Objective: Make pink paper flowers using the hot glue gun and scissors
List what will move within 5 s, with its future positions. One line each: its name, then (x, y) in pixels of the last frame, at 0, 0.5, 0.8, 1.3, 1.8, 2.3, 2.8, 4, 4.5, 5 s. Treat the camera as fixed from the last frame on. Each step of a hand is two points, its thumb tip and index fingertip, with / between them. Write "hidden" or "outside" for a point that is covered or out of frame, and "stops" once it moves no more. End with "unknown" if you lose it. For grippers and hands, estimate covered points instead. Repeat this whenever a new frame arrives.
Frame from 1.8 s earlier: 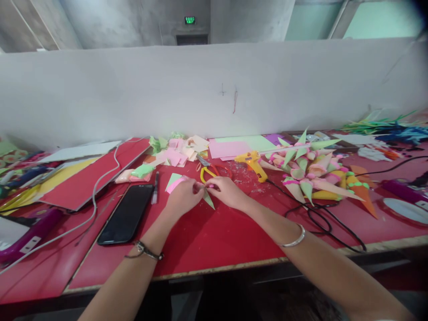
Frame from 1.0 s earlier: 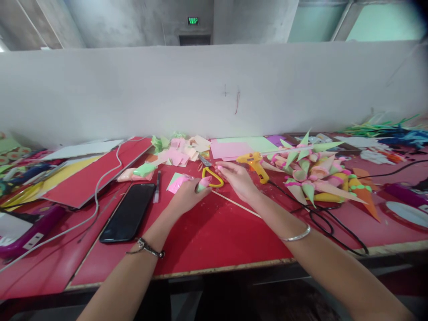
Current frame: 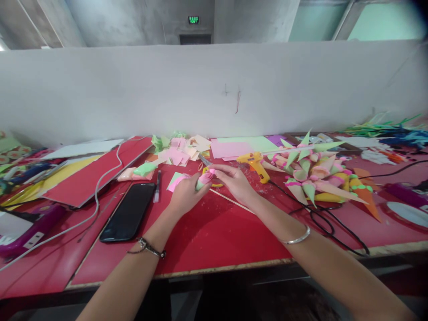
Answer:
green paper cone with pink top: (203, 181) (205, 180) (206, 179) (205, 177) (204, 177) (195, 175) (200, 173) (198, 173) (199, 174) (201, 175)
left hand: (209, 184)/(204, 182) (211, 185)/(204, 179) (211, 185)/(206, 188) (210, 183)/(205, 191) (210, 183)/(204, 192) (194, 165)/(202, 179) (201, 168)/(206, 180) (203, 169)/(206, 179) (204, 173)/(209, 181) unknown
right hand: (215, 172)/(209, 167) (217, 169)/(212, 165) (219, 168)/(211, 164) (217, 170)/(210, 157) (218, 170)/(209, 158) (207, 184)/(202, 178) (206, 185)/(203, 183) (210, 179)/(208, 180) (216, 169)/(215, 171) (214, 172)/(213, 172)

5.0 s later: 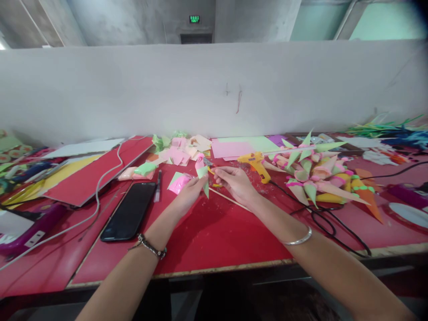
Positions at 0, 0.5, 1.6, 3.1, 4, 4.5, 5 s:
green paper cone with pink top: (202, 174) (204, 175) (209, 178) (210, 178) (196, 170) stops
right hand: (215, 172)/(214, 172) (216, 172)/(216, 174) (213, 176)/(213, 174) (214, 178)/(216, 175) (208, 182)/(206, 178) (209, 184)/(206, 185) (218, 170)/(214, 167)

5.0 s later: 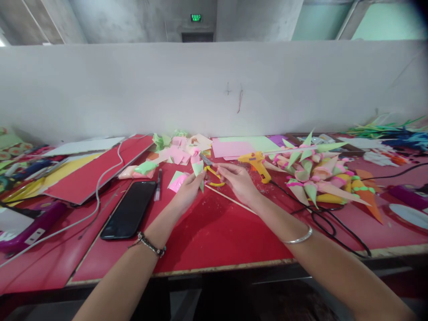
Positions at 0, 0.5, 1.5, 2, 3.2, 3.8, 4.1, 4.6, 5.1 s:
green paper cone with pink top: (198, 169) (197, 169) (195, 166) (194, 166) (197, 169) (203, 173) (209, 175) (204, 168) (214, 173)
left hand: (204, 171)/(207, 178) (206, 169)/(210, 174) (199, 165)/(203, 171) (200, 165)/(202, 174) (209, 173)/(209, 182) (214, 177)/(214, 186) (219, 183)/(217, 190) (206, 170)/(212, 184) (216, 179)/(220, 190)
right hand: (218, 169)/(214, 166) (210, 179)/(206, 177) (208, 187)/(204, 189) (206, 194)/(204, 194) (218, 172)/(212, 171) (218, 172)/(215, 169) (221, 167)/(222, 168) (222, 166)/(221, 165) (222, 166)/(221, 165)

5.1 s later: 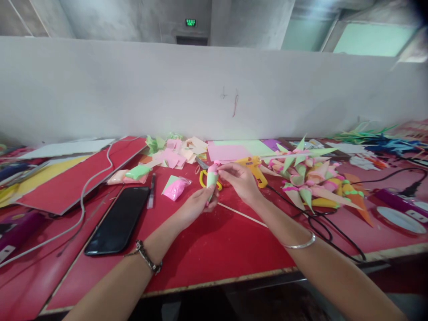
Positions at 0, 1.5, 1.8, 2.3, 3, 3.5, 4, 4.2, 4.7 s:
green paper cone with pink top: (212, 178) (211, 180) (211, 181) (204, 180) (192, 174) (192, 174) (194, 173) stops
left hand: (215, 185)/(219, 197) (213, 185)/(216, 198) (211, 182)/(218, 199) (210, 180)/(216, 195) (195, 173)/(206, 174) (195, 171)/(204, 177) (199, 173)/(206, 182) stops
right hand: (220, 172)/(219, 170) (219, 174)/(219, 171) (219, 174)/(218, 172) (220, 171)/(217, 168) (200, 195)/(199, 189) (205, 190)/(203, 191) (214, 178)/(211, 176) (212, 180)/(209, 179) (214, 178)/(213, 179)

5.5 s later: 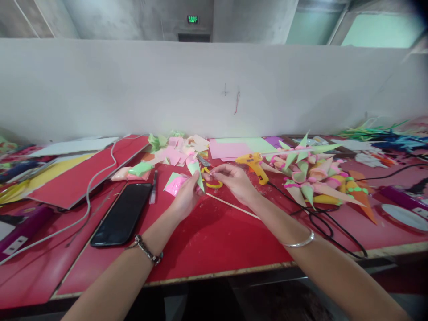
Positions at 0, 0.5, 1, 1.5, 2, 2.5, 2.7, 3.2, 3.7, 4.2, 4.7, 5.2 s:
right hand: (214, 175)/(214, 172) (215, 173)/(215, 177) (218, 170)/(217, 172) (219, 168)/(226, 179) (217, 173)/(216, 168) (218, 170)/(215, 171) (219, 170)/(214, 170) (217, 173)/(217, 173) (217, 172)/(215, 170) (217, 173)/(215, 171) (215, 176)/(212, 172) (218, 171)/(220, 169)

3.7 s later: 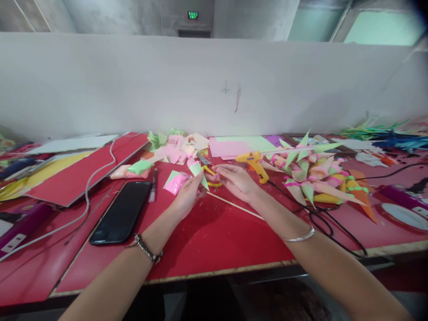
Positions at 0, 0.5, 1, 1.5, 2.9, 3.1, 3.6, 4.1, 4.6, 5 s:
green paper cone with pink top: (197, 170) (193, 169) (191, 169) (191, 169) (201, 171) (200, 171) (201, 171) (203, 173) (217, 186) (220, 186)
left hand: (205, 172)/(212, 181) (201, 169)/(209, 176) (197, 166)/(207, 175) (199, 167)/(208, 174) (212, 175)/(211, 192) (210, 175)/(214, 190) (210, 176)/(214, 189) (213, 179)/(218, 194) (224, 196)/(225, 211) (224, 193)/(220, 206)
right hand: (218, 171)/(215, 168) (217, 171)/(215, 169) (215, 174)/(212, 170) (218, 169)/(220, 167) (216, 174)/(213, 175) (219, 174)/(213, 176) (220, 167)/(216, 166) (224, 163)/(222, 166) (220, 167)/(223, 174) (216, 170)/(220, 176)

